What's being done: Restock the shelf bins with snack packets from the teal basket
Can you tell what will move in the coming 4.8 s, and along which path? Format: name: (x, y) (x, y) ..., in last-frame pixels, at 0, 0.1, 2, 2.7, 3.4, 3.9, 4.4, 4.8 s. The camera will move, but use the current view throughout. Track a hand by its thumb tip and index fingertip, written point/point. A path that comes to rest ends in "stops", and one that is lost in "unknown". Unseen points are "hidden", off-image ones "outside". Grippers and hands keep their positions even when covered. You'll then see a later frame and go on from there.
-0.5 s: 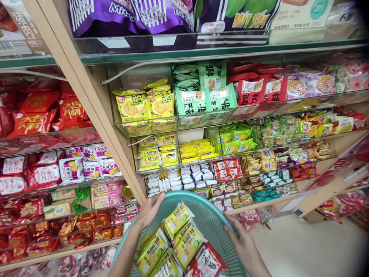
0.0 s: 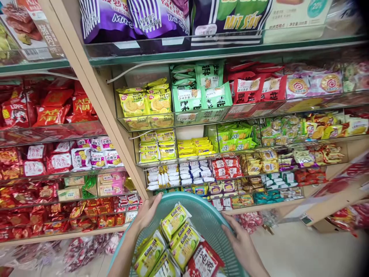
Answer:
teal plastic basket: (178, 246) (180, 250) (298, 271) (260, 240) (219, 234) (214, 217) (220, 211) (206, 211)
left hand: (161, 196)/(162, 194) (162, 197)/(163, 194) (271, 211)/(257, 208) (236, 217)/(222, 214) (199, 213)/(193, 213) (209, 193)/(198, 184) (213, 190)/(204, 181) (196, 194)/(193, 186)
right hand: (223, 224)/(220, 214) (225, 227)/(221, 216) outside/(360, 263) unknown

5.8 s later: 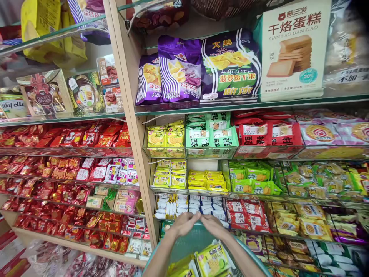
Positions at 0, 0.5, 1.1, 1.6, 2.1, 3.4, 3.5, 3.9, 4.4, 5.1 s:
teal plastic basket: (205, 254) (198, 244) (180, 236) (180, 248) (180, 239) (192, 229) (191, 228) (190, 227) (190, 229) (187, 240)
mint green snack packet: (224, 138) (224, 138) (224, 138) (224, 138) (224, 138) (215, 137) (214, 137) (204, 134) (205, 132) (222, 178)
left hand: (200, 213)/(197, 225) (193, 209)/(190, 223) (182, 201)/(178, 212) (179, 198)/(178, 206) (174, 197)/(173, 206) (182, 197)/(179, 208) stops
right hand: (196, 210)/(196, 223) (190, 207)/(191, 219) (189, 202)/(189, 209) (176, 137)/(178, 127) (173, 136)/(177, 127) (213, 130)/(215, 135) (214, 131)/(215, 137) (214, 125)/(215, 131) (219, 124)/(219, 128) (226, 158)/(227, 162)

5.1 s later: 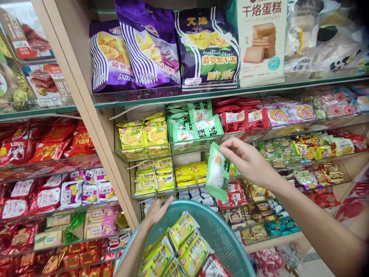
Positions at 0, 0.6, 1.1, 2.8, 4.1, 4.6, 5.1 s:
teal plastic basket: (184, 245) (188, 260) (188, 261) (186, 268) (181, 250) (184, 239) (181, 230)
mint green snack packet: (217, 172) (189, 210) (197, 211) (199, 227) (197, 232) stops
left hand: (171, 198)/(169, 210) (172, 199)/(170, 210) (171, 199)/(170, 210) (159, 208)/(159, 222) (159, 208)/(160, 218) (159, 208)/(161, 215) (157, 210)/(158, 220)
right hand: (221, 149)/(220, 153) (192, 189)/(194, 192) (196, 191)/(199, 195) (201, 221)/(196, 215) (198, 208)/(202, 208) (225, 140)/(223, 140) (213, 110)/(214, 113)

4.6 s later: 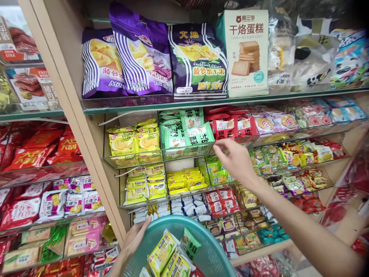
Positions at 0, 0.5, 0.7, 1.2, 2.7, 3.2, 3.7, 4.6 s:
teal plastic basket: (176, 251) (173, 241) (172, 241) (171, 240) (169, 263) outside stops
mint green snack packet: (192, 119) (192, 118) (192, 118) (189, 120) (164, 182) (172, 259) (176, 235) (177, 243)
left hand: (150, 218)/(152, 225) (147, 219)/(149, 231) (145, 222)/(147, 228) (145, 221)/(146, 231) (147, 218)/(148, 231) stops
right hand: (216, 147)/(214, 147) (205, 117)/(206, 120) (204, 119)/(205, 119) (206, 120)/(205, 121) (161, 167)/(156, 173) (174, 236)/(168, 243) (178, 221)/(175, 225) (181, 237)/(179, 222)

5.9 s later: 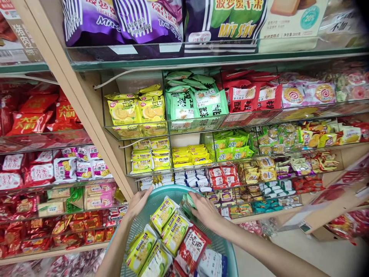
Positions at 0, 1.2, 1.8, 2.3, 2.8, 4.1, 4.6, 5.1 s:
teal plastic basket: (172, 237) (170, 227) (176, 208) (177, 206) (178, 207) (174, 212) (170, 221) (171, 223)
mint green snack packet: (188, 205) hidden hidden (206, 220) stops
mint green snack packet: (210, 104) (210, 104) (210, 104) (210, 104) (209, 102) (216, 85) (204, 187) (194, 201)
left hand: (152, 188)/(152, 195) (154, 187)/(155, 193) (155, 185)/(155, 187) (155, 186)/(156, 188) (154, 186)/(156, 189) (154, 186)/(155, 194) (154, 185)/(155, 190) (154, 186)/(155, 189)
right hand: (195, 209)/(189, 196) (202, 211)/(196, 204) unknown

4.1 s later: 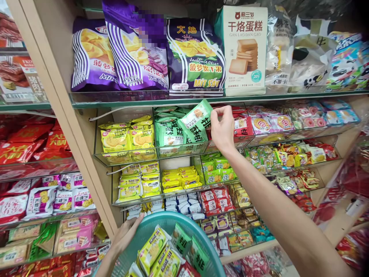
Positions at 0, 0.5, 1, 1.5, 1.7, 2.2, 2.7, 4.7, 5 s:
teal plastic basket: (164, 249) (159, 262) (160, 265) (159, 266) (159, 266) (159, 267) (158, 265) (159, 237) (161, 236)
mint green snack packet: (198, 256) (198, 256) (198, 256) (198, 256) (198, 256) (193, 251) (199, 256) (192, 245) (192, 245)
mint green snack packet: (196, 121) (190, 216) (184, 233) (180, 233) (181, 233) (177, 240) stops
mint green snack packet: hidden hidden hidden hidden hidden hidden (184, 113) hidden (172, 114)
left hand: (142, 217)/(144, 226) (143, 215)/(144, 221) (143, 216)/(144, 219) (142, 216)/(143, 219) (142, 216)/(143, 220) (142, 217)/(143, 221) (142, 217)/(143, 221) (134, 221)/(135, 226) (135, 221)/(137, 226)
right hand: (214, 110)/(213, 113) (198, 198)/(200, 204) (191, 223)/(191, 228) (185, 223)/(184, 227) (187, 224)/(187, 229) (200, 242)/(197, 246) (207, 248)/(204, 250) unknown

